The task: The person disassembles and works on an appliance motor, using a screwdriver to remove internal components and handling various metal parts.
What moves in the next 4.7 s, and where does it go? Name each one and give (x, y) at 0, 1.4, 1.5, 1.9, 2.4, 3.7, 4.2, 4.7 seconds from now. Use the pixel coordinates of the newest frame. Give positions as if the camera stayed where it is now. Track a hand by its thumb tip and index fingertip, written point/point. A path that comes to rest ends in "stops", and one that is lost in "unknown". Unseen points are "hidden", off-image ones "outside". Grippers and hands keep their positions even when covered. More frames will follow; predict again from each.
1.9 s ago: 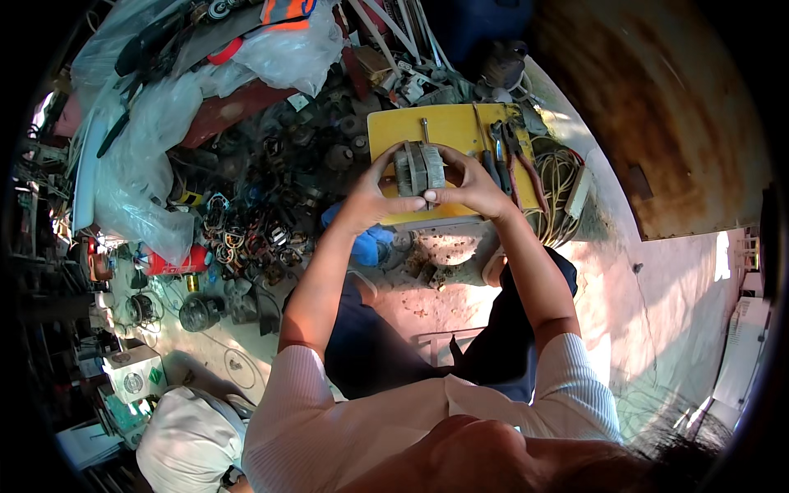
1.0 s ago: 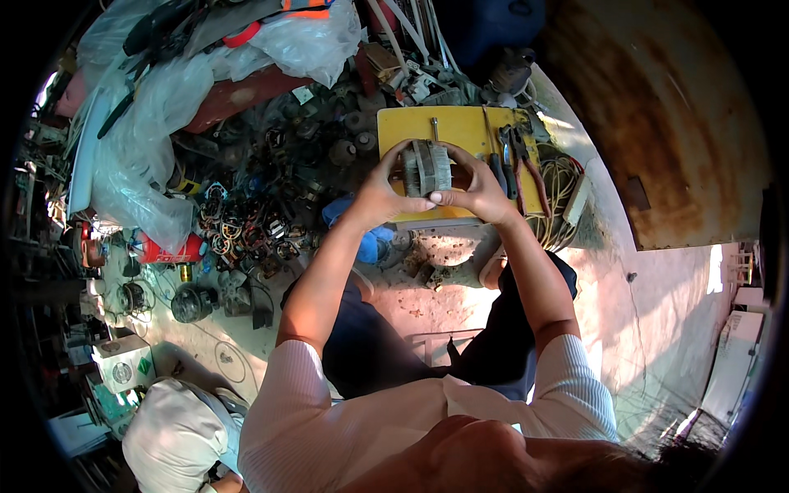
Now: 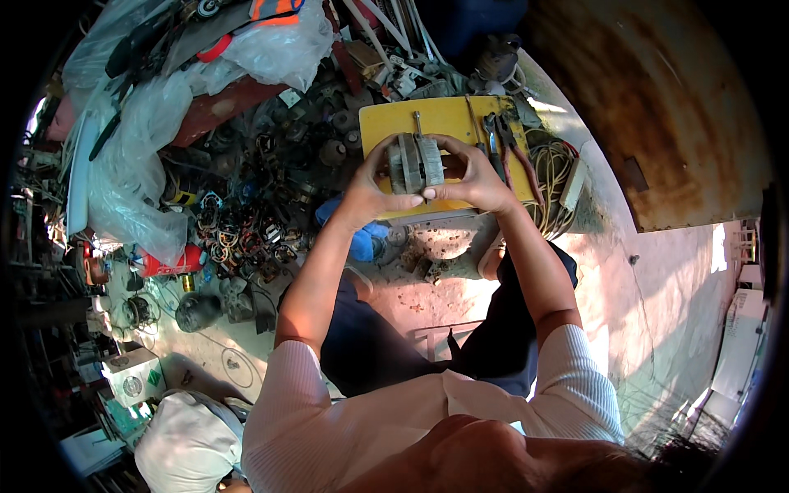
square metal motor end cover (dark inside): (432, 160) (465, 148) (472, 151) (480, 145) (477, 146) (477, 164) (460, 162) (469, 169)
motor stator with copper windings: (412, 163) (442, 149) (444, 151) (451, 146) (448, 147) (440, 163) (424, 163) (430, 168)
square metal motor end cover (light inside): (396, 166) (427, 152) (428, 152) (435, 147) (432, 150) (424, 163) (410, 162) (413, 170)
left hand: (416, 199)/(399, 136) (446, 184)/(424, 123) (451, 183)/(432, 126) (458, 179)/(433, 115) (459, 180)/(432, 119) (443, 196)/(430, 132) (435, 201)/(420, 132) (436, 207)/(418, 134)
right hand: (427, 196)/(424, 139) (456, 178)/(454, 129) (464, 178)/(457, 131) (468, 175)/(465, 122) (463, 174)/(467, 124) (470, 190)/(454, 143) (446, 196)/(457, 132) (459, 200)/(449, 142)

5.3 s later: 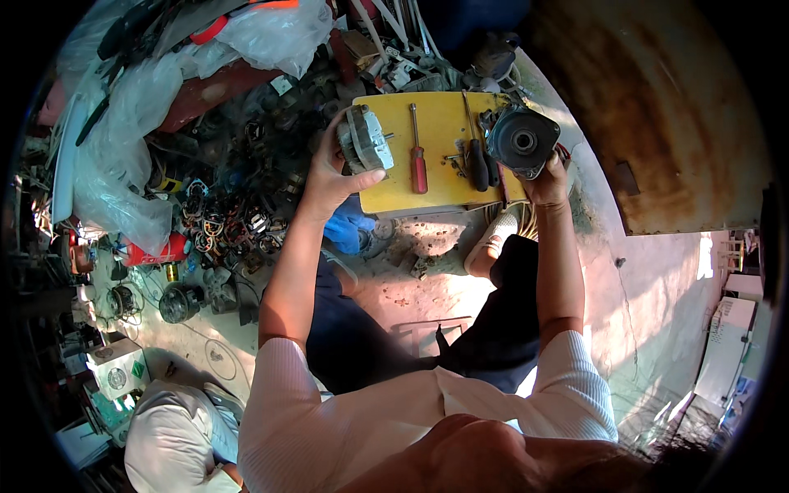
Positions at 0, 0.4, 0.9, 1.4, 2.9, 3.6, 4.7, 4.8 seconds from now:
square metal motor end cover (dark inside): (523, 139) (475, 120) (400, 120) stops
motor stator with copper windings: (369, 139) (366, 137) (355, 136) (372, 139) (447, 196) (447, 209) (460, 199) (461, 199)
square metal motor end cover (light inside): (349, 145) (345, 140) (326, 133) (342, 137) (423, 199) (425, 214) (384, 178) (381, 176)
cylindrical motor rotor with shaft: (383, 137) (372, 135) (358, 133) (378, 138) hidden hidden (398, 176) (394, 175)
left hand: (382, 173)/(352, 108) (368, 160)/(353, 113) (329, 153)/(359, 121) (352, 163)/(370, 120) (427, 237)/(426, 166) (431, 252)/(428, 186) (391, 209)/(382, 149) (385, 206)/(380, 148)
right hand: (552, 155)/(518, 120) (497, 119)/(469, 103) (387, 142)/(424, 114) (410, 142)/(434, 112) (435, 235)/(445, 164) (440, 246)/(446, 181) (467, 212)/(450, 169) (472, 207)/(450, 169)

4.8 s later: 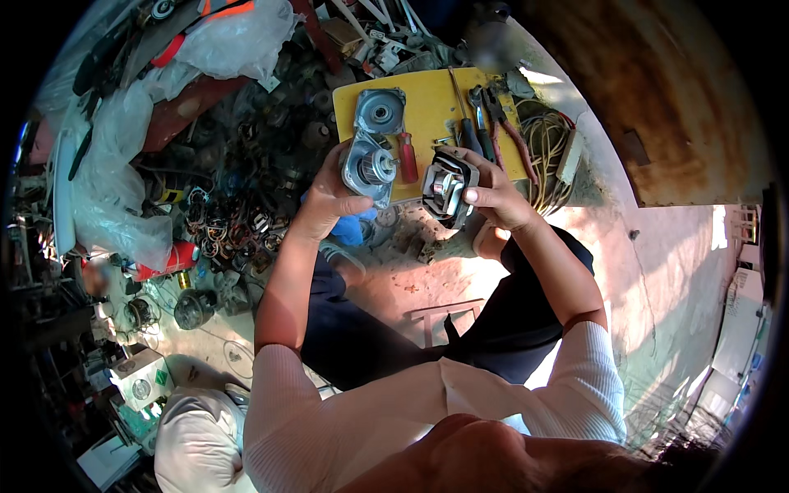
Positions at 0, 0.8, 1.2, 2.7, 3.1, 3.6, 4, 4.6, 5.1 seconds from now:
motor stator with copper windings: (449, 189) (418, 228) (377, 222) (253, 221) stops
square metal motor end cover (light inside): (365, 170) (271, 160) (271, 156) (394, 196) (424, 237) (410, 282) (381, 305) (401, 239) (439, 117)
cylindrical motor rotor with shaft: (378, 168) (276, 148) (274, 142) (413, 203) (440, 249) (427, 280) (390, 298) (408, 234) (406, 242)
left hand: (370, 202)/(362, 140) (259, 189)/(278, 128) (263, 184)/(272, 115) (390, 243)/(395, 151) (416, 283)/(421, 186) (415, 319)/(409, 240) (355, 328)/(389, 265) (380, 257)/(398, 202) (461, 140)/(426, 92)
right hand: (464, 195)/(440, 154) (426, 207)/(389, 219) (355, 202)/(363, 212) (438, 205)/(430, 197) (440, 230)/(427, 229) (417, 301)/(429, 257) (400, 290)/(398, 283) (462, 214)/(438, 210) (491, 173)/(475, 167)

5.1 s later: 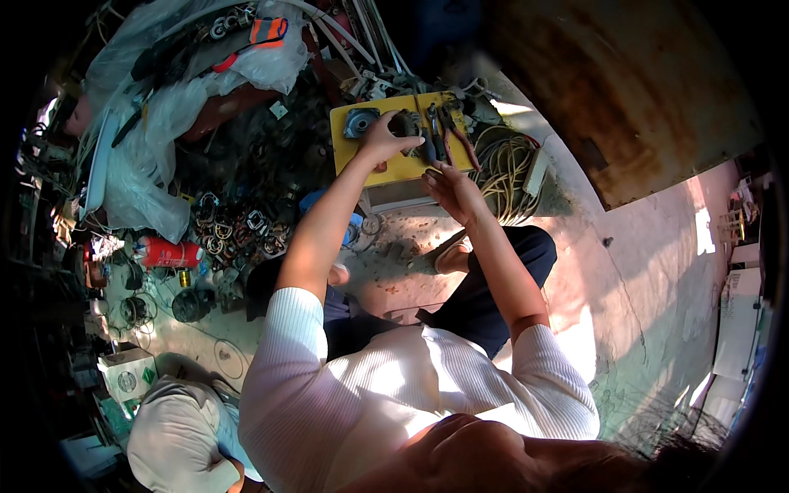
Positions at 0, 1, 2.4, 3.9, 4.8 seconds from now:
square metal motor end cover (light inside): (404, 128) (360, 223) (349, 298) (258, 146) (266, 147)
cylindrical motor rotor with shaft: (375, 209) (373, 222) (379, 290) (249, 36) (239, 24)
left hand: (419, 142)/(396, 112) (364, 244)/(360, 198) (365, 328)/(355, 260) (224, 161)/(262, 127) (233, 159)/(267, 129)
right hand: (443, 166)/(432, 164) (370, 221)/(374, 227) (373, 317)/(383, 288) (245, 49)/(248, 24) (244, 35)/(238, 11)

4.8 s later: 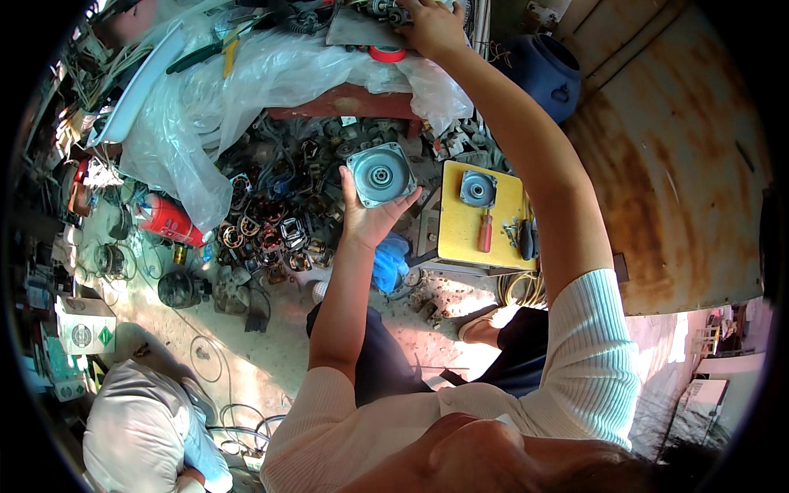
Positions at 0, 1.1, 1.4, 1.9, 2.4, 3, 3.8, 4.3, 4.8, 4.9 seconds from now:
square metal motor end cover (light inside): (381, 175) (379, 175) (382, 179) (406, 186) (441, 206) (439, 218) (436, 218) (433, 219) (434, 227) (429, 222)
long black-handled screwdriver: (525, 226) (525, 226) (525, 226) (520, 221) (551, 213) (486, 276) (470, 278) (456, 278) stops
left hand: (334, 169)/(389, 154) (327, 170)/(383, 153) (335, 170)/(393, 158) (370, 172)/(414, 168) (416, 186)/(446, 188) (414, 190)/(446, 196) (409, 186)/(453, 196) (412, 190)/(445, 195) (420, 198)/(444, 207) (410, 195)/(439, 204)
right hand: (401, 28)/outside (413, 17)/(417, 16) (437, 28)/(442, 18) (519, 218)/(533, 220) (535, 218)/(541, 225) (501, 295)/(487, 275) (488, 291)/(467, 290) (469, 290)/(443, 288) (453, 292)/(445, 293) (455, 289)/(448, 298)

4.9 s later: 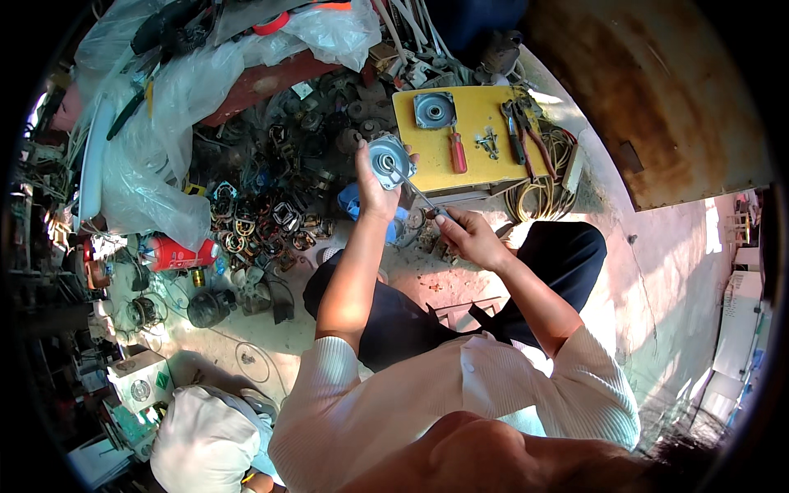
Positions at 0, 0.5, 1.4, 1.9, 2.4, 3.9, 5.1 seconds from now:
square metal motor end cover (light inside): (388, 161) (390, 158) (465, 159) (467, 146) (440, 166) (409, 165) (446, 184)
long black-handled screwdriver: (433, 207) (446, 210) (506, 190) (524, 200) (498, 215) (485, 215) (470, 160)
left hand: (357, 142)/(393, 140) (356, 136)/(397, 134) (443, 123)/(479, 138) (444, 113)/(481, 126) (415, 130)/(459, 132) (374, 143)/(420, 137) (419, 151)/(459, 157)
right hand: (437, 222)/(436, 232) (456, 221)/(450, 223) (515, 203)/(502, 202) (533, 223)/(529, 211) (516, 236)/(511, 226) (503, 241)/(502, 214) (466, 190)/(473, 178)

